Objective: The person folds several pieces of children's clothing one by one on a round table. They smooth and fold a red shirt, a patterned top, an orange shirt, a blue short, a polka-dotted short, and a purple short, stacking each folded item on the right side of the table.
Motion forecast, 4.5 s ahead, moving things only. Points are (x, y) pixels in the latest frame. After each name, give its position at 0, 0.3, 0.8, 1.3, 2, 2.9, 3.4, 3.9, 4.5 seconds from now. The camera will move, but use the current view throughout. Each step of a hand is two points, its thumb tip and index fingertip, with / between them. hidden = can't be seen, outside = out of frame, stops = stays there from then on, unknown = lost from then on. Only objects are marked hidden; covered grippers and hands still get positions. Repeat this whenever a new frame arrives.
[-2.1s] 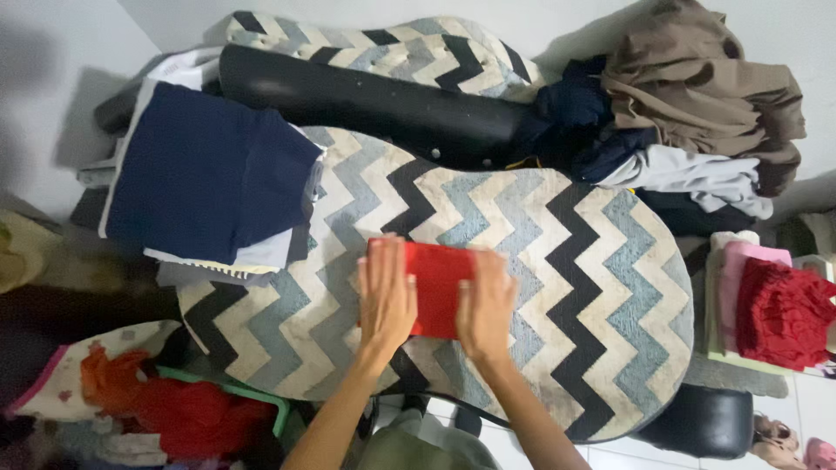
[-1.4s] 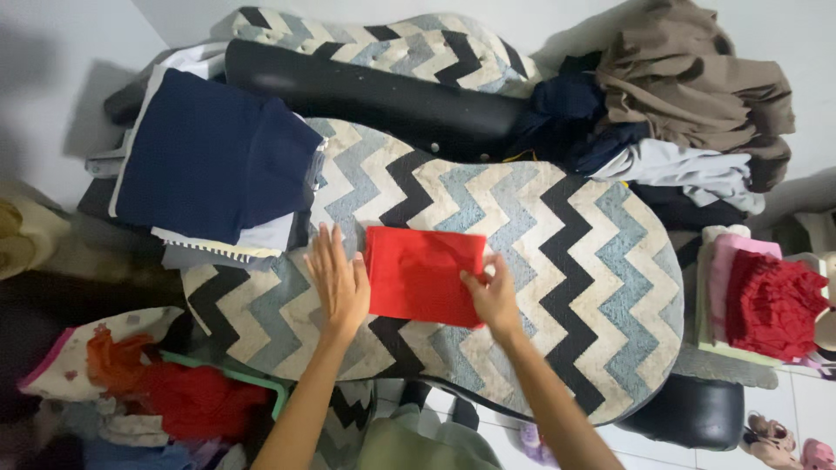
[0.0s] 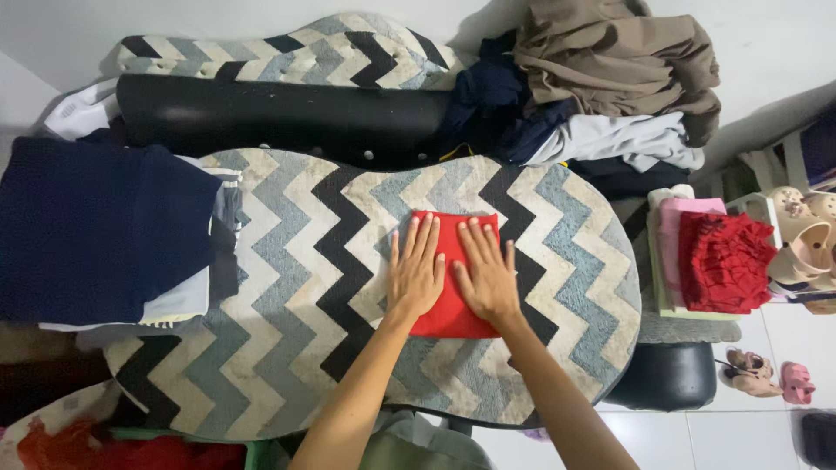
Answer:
folded plain red shirt: (455, 272) (461, 280) (455, 276) (459, 275) (589, 299) (739, 256) (755, 247) (748, 266) (748, 266)
left hand: (442, 254)/(434, 218) (426, 255)/(408, 223) (442, 294)/(428, 259) (443, 287)/(411, 255) (566, 286)/(570, 272) (706, 258)/(690, 226) (742, 279)/(745, 242) (639, 290)/(634, 249) outside
right hand: (458, 260)/(466, 224) (507, 253)/(527, 224) (468, 299)/(484, 263) (487, 285)/(512, 266) (632, 300)/(613, 279) (788, 249)/(786, 222) (759, 266)/(772, 233) (650, 286)/(666, 247) outside

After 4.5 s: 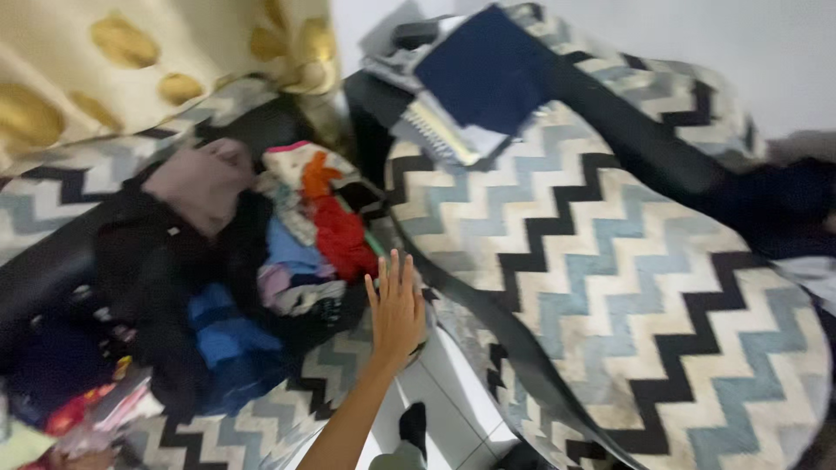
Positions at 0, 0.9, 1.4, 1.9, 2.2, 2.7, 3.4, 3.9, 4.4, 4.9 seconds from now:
red Minnie Mouse shorts: (342, 239) (362, 254) (382, 230) (408, 217) (458, 289) (483, 397) outside (629, 424) (659, 353) (619, 291)
left hand: (417, 293)/(406, 257) (351, 226)/(315, 206) (372, 196)/(372, 199) (398, 209)/(400, 193) (433, 234)/(443, 244) outside (521, 460)/(503, 463) (539, 345)/(562, 351) (608, 233)/(613, 261) (684, 292)/(660, 288)
right hand: (445, 372)/(410, 361) (377, 251)/(372, 249) (383, 188)/(376, 199) (423, 198)/(420, 193) (515, 306)/(514, 298) (469, 386)/(455, 374) outside outside (806, 468)/outside (611, 264)/(598, 256)

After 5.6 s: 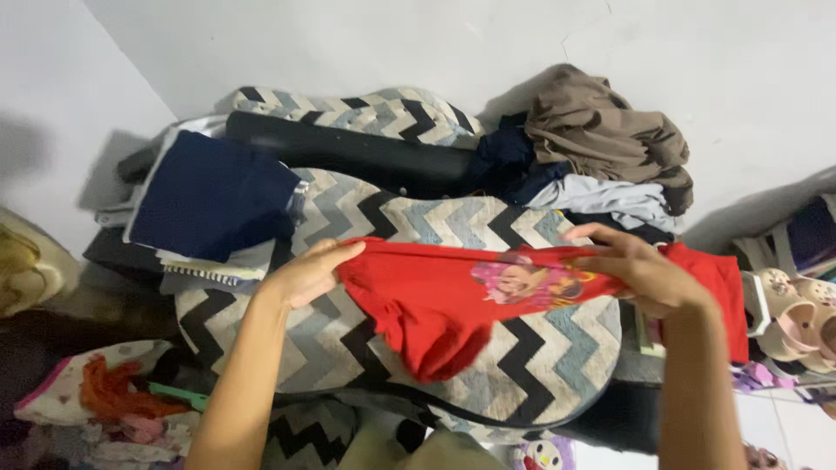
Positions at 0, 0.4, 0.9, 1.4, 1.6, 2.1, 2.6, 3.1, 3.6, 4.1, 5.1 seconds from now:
red Minnie Mouse shorts: (451, 294) (443, 251) (434, 240) (423, 270) (420, 268) (423, 264) (507, 117) (434, 268) (422, 290) (424, 299) (430, 280)
left hand: (362, 241)/(380, 248) (380, 228)/(380, 225) (379, 251)/(376, 258) (334, 281)/(334, 287) (324, 296)/(323, 294) (338, 280)/(338, 284) (366, 98)/(384, 96) (361, 306)/(360, 302) (330, 333)/(328, 330) (363, 259)/(356, 263) (356, 221)/(349, 228)
right hand: (580, 259)/(570, 242) (528, 246)/(529, 244) (428, 326)/(436, 303) (466, 358)/(457, 354) (557, 333)/(552, 328) (488, 313)/(483, 315) (661, 167)/(654, 178) (511, 349)/(515, 349) (513, 398)/(513, 398) (462, 228)/(473, 221) (492, 189)/(494, 187)

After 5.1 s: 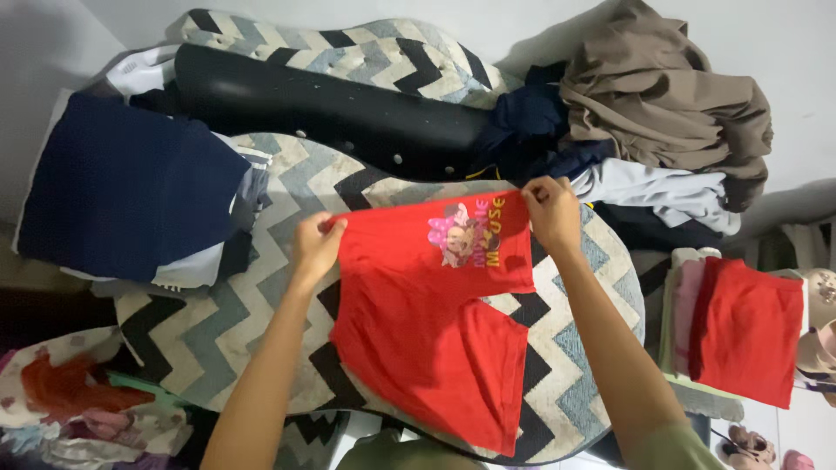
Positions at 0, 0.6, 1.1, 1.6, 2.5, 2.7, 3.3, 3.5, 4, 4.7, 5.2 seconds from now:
red Minnie Mouse shorts: (434, 307) (433, 311) (425, 307) (431, 326) (427, 263) (424, 266) (410, 261) (419, 269) (424, 345) (423, 335) (440, 340)
left hand: (343, 220)/(335, 226) (376, 314)/(369, 274) (341, 365)/(349, 341) (319, 377)/(328, 371) (345, 295)/(327, 298) (344, 304)/(342, 303) (315, 296)/(324, 299) (315, 302)/(322, 304) (385, 342)/(379, 303) (354, 331)/(320, 301) (367, 332)/(357, 308)
right hand: (525, 193)/(528, 189) (546, 282)/(555, 282) (489, 449)/(487, 434) (516, 452)/(508, 446) (519, 265)/(531, 274) (504, 285)/(518, 294) (488, 282)/(499, 284) (507, 299)/(515, 304) (516, 349)/(528, 327) (493, 325)/(518, 295) (423, 316)/(416, 288)

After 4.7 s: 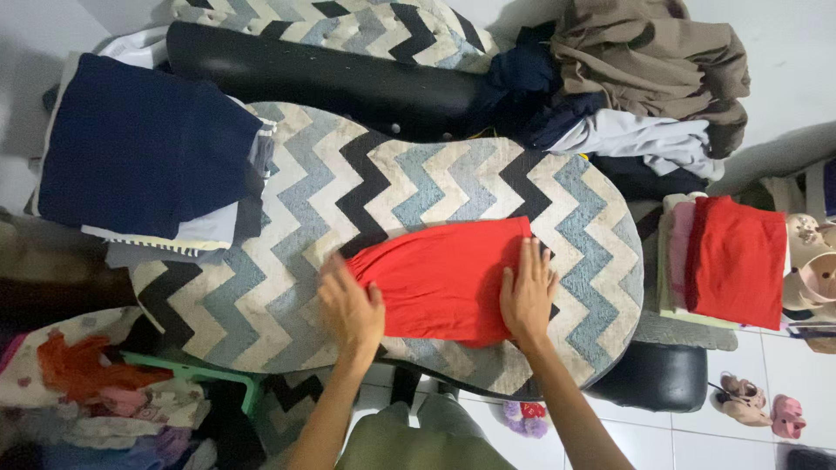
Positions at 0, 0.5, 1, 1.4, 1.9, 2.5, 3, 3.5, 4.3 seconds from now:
red Minnie Mouse shorts: (441, 282) (459, 283) (494, 278) (502, 281) (512, 285) (510, 293) (481, 236) (472, 240) (471, 243)
left hand: (375, 284)/(342, 257) (389, 280)/(377, 262) (494, 335)/(498, 294) (454, 260)/(455, 244) (460, 251)/(458, 244) (462, 276)/(460, 280) (418, 255)/(417, 241) (425, 271)/(417, 264) (431, 257)/(433, 225)
right hand: (507, 267)/(529, 238) (442, 258)/(433, 237) (518, 274)/(533, 248) (502, 292)/(521, 267) (484, 347)/(489, 330) (542, 312)/(542, 299) (520, 273)/(535, 253) (507, 293)/(520, 288) (512, 280)/(523, 248)

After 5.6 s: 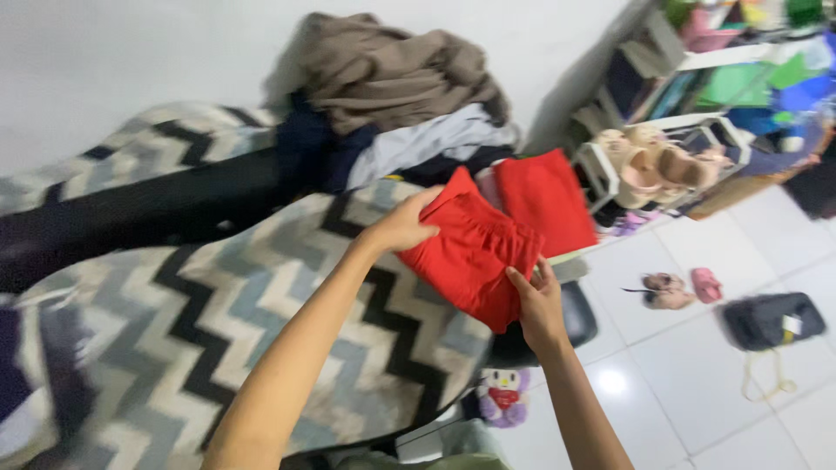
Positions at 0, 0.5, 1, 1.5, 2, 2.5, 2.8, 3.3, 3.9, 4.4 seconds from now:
red Minnie Mouse shorts: (470, 251) (546, 204) (541, 189) (555, 204) hidden hidden hidden hidden hidden hidden
left hand: (438, 230)/(449, 188) (509, 159)/(511, 128) (527, 199)/(513, 169) (462, 261)/(431, 233) outside outside outside outside outside outside
right hand: (510, 269)/(521, 248) (545, 244)/(571, 242) (529, 194)/(530, 166) (461, 254)/(467, 207) outside outside outside outside outside (323, 426)/(319, 391)

